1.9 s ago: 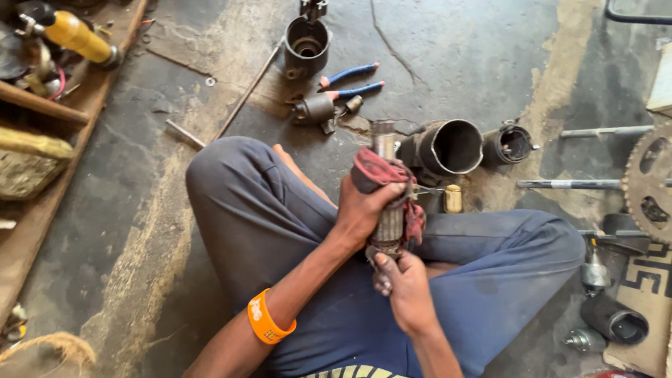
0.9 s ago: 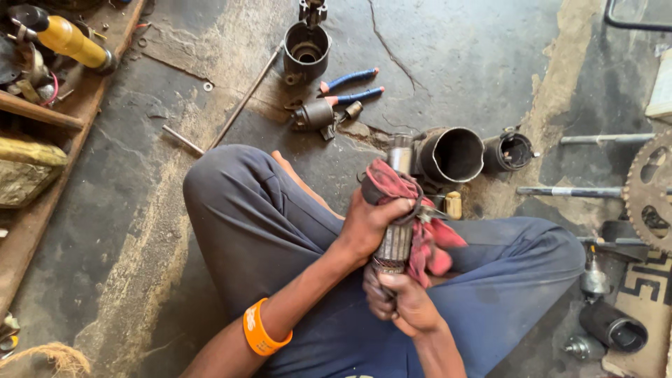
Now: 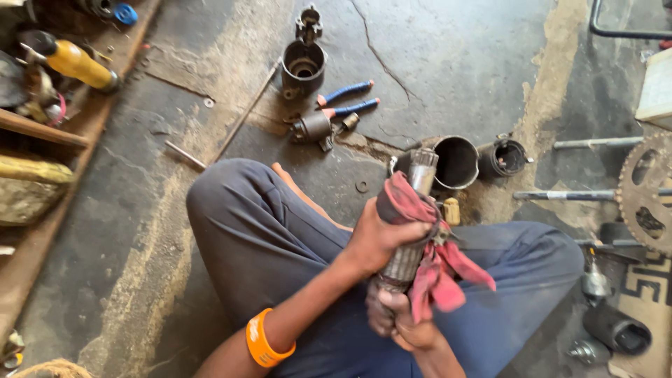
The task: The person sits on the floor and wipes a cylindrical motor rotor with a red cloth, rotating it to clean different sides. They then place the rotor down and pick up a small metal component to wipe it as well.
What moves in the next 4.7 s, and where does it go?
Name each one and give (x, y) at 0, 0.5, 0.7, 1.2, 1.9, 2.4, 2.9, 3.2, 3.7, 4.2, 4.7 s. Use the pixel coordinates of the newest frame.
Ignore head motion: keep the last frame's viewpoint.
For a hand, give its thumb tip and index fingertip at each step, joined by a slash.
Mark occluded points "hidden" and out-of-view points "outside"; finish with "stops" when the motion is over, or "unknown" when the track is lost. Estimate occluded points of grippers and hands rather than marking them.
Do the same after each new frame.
cylindrical motor rotor: (406, 239) (401, 239) (399, 235) (399, 235) (400, 229) (394, 225) (396, 241) (388, 242) (359, 214) (361, 210) (391, 238)
red cloth: (422, 236) (420, 230) (403, 212) (412, 217) (409, 214) (399, 207) (401, 220) (414, 245) (362, 201) (355, 193) (385, 222)
left hand: (428, 229)/(423, 202) (423, 232)/(419, 207) (420, 228)/(422, 206) (418, 222)/(422, 199) (428, 232)/(409, 202) (415, 234)/(406, 208) (418, 242)/(408, 211) (391, 215)/(396, 199) (357, 185)/(358, 184) (363, 181)/(359, 178) (390, 236)/(384, 187)
right hand: (383, 296)/(383, 298) (369, 280)/(374, 287) (374, 292)/(377, 287) (376, 296)/(374, 296) (367, 267)/(370, 280) (362, 268)/(374, 254) (360, 287)/(368, 295) (381, 300)/(371, 299) (424, 254)/(385, 241) (418, 245)/(391, 231) (426, 244)/(410, 227)

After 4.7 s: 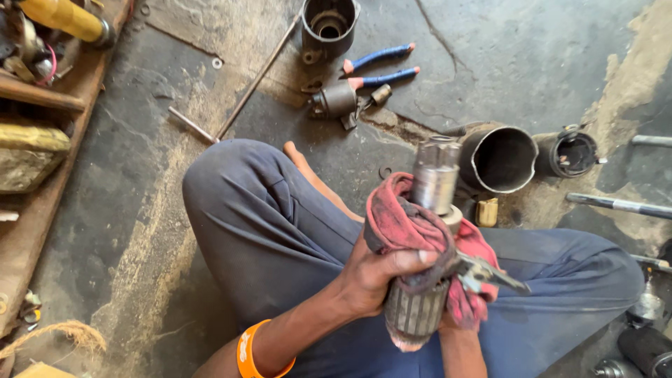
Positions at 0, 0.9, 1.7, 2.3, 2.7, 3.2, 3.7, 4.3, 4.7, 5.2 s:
cylindrical motor rotor: (423, 257) (386, 212) (405, 218) (450, 211) (462, 215) (455, 213) (504, 231) (468, 249) (457, 302) (421, 223)
red cloth: (418, 236) (380, 188) (382, 187) (365, 148) (357, 131) (382, 201) (335, 186) (314, 121) stops
left hand: (422, 260)/(421, 189) (396, 195)/(395, 175) (405, 195)/(398, 183) (380, 178)/(357, 120) (370, 180)/(365, 129) (375, 192)/(359, 188) (314, 153)/(319, 141) (395, 284)/(440, 252) outside (420, 172)/(431, 188)
right hand: (463, 248)/(446, 225) (405, 205)/(398, 184) (395, 248)/(421, 198) (437, 226)/(433, 204) (454, 225)/(443, 204) (472, 217)/(432, 205) (514, 260)/(491, 210) (499, 251)/(445, 232) (500, 298)/(466, 273) (477, 306)/(454, 267)

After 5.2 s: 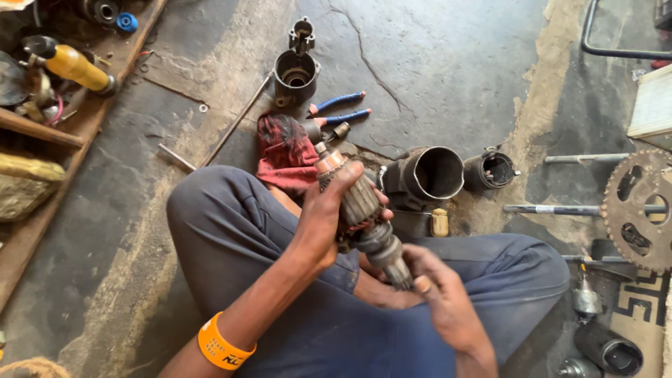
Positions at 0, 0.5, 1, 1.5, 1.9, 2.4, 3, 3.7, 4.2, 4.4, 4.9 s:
cylindrical motor rotor: (363, 212) (334, 187) (310, 169) (317, 178) (330, 186) (329, 199) (334, 200) (375, 210) (380, 215) (367, 206) (365, 195)
small piece of sandpaper: (371, 219) (378, 217) (384, 215) (408, 221) (376, 216) (353, 253) (361, 256) (395, 276) (401, 279) (398, 269) (390, 246)
left hand: (357, 171)/(370, 186) (326, 155)/(325, 137) (328, 147)/(307, 114) (345, 166)/(329, 146) (333, 160)/(331, 161) (328, 163)/(331, 166) (333, 163)/(341, 166) (390, 260)/(397, 208) (398, 261)/(401, 228) (394, 243)/(390, 212) (388, 232)/(388, 203)
right hand: (413, 277)/(399, 253) (391, 232)/(378, 226) (386, 212)/(385, 207) (414, 230)/(419, 215) (372, 225)/(374, 203) (358, 243)/(343, 255) (355, 245)/(354, 259) (396, 267)/(382, 271) (416, 265)/(401, 284) (378, 256)/(383, 251) (379, 254)/(378, 266)

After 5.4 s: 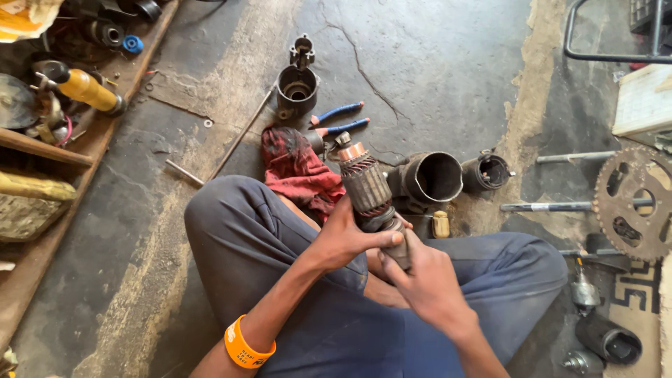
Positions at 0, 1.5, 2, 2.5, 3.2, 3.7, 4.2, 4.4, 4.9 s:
cylindrical motor rotor: (373, 204) (382, 217) (377, 218) (378, 215) (383, 217) (390, 220) (388, 222) (379, 217) (383, 220)
small piece of sandpaper: (397, 254) (400, 274) (393, 272) (394, 265) (404, 276) (404, 283) stops
left hand: (399, 240)/(394, 212) (406, 252)/(402, 222) (403, 244)/(393, 216) (405, 245)/(395, 212) (401, 248)/(399, 227) (401, 256)/(402, 226) (401, 258)/(401, 230) (405, 253)/(396, 224) (405, 254)/(400, 229)
right hand: (386, 260)/(388, 276) (406, 259)/(382, 276) (385, 260)/(383, 270) (388, 263)/(389, 265) (414, 254)/(401, 279) (416, 264)/(399, 279) (411, 268)/(392, 283) (380, 263)/(381, 261) (387, 270)/(378, 276)

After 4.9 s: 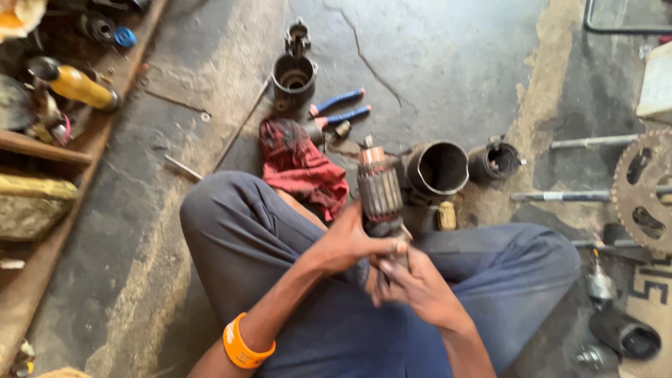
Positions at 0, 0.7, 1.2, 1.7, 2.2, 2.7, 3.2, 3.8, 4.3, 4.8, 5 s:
cylindrical motor rotor: (382, 210) (388, 217) (390, 219) (394, 219) (396, 223) (394, 222) (392, 223) (382, 224) stops
small piece of sandpaper: (401, 279) (400, 281) (400, 283) (402, 285) (406, 289) (403, 284) (396, 285) (386, 285) (388, 285) (381, 279) (386, 285)
left hand: (404, 246)/(400, 219) (400, 253)/(402, 221) (401, 255)/(403, 222) (403, 260)/(409, 222) (404, 261)/(408, 229) (404, 258)/(407, 224) (398, 260)/(404, 227) (398, 259)/(394, 222) (402, 260)/(399, 229) (399, 256)/(394, 227) (397, 253)/(393, 219)
right hand: (387, 261)/(379, 267) (413, 265)/(396, 280) (417, 263)/(395, 282) (414, 266)/(395, 285) (415, 275)/(397, 292) (412, 267)/(392, 285) (407, 265)/(386, 287) (375, 266)/(369, 284) (385, 266)/(376, 281) (371, 263)/(363, 275) (377, 262)/(367, 281)

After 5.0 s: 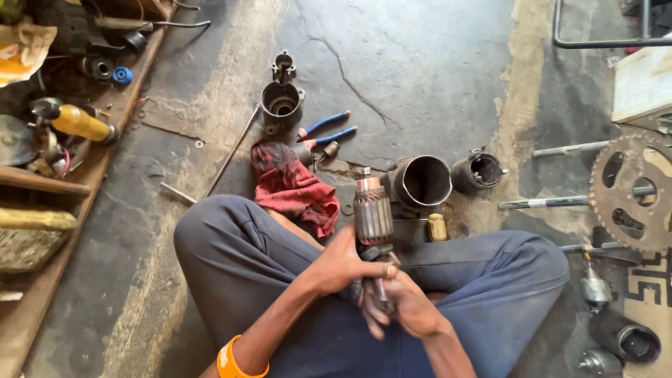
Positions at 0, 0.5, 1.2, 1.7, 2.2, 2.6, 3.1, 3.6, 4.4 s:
cylindrical motor rotor: (375, 235) (376, 236) (376, 239) (361, 229) (360, 240) (357, 237) (356, 232) (370, 238) (374, 238)
small piece of sandpaper: (382, 298) (387, 295) (384, 302) (408, 310) (417, 306) (423, 301) (407, 291) (385, 295) (387, 295)
left hand: (389, 265)/(385, 232) (394, 267)/(392, 237) (394, 271)/(391, 248) (368, 264)/(380, 227) (362, 291)/(382, 236) (370, 284)/(381, 240) (377, 273)/(376, 236) (388, 271)/(384, 238) (389, 271)/(391, 243)
right hand: (372, 276)/(364, 295) (383, 274)/(375, 293) (366, 281)/(362, 300) (427, 298)/(387, 315) (416, 312)/(404, 299) (419, 282)/(408, 274) (431, 279)/(386, 274) (393, 279)/(377, 294) (389, 278)/(373, 294)

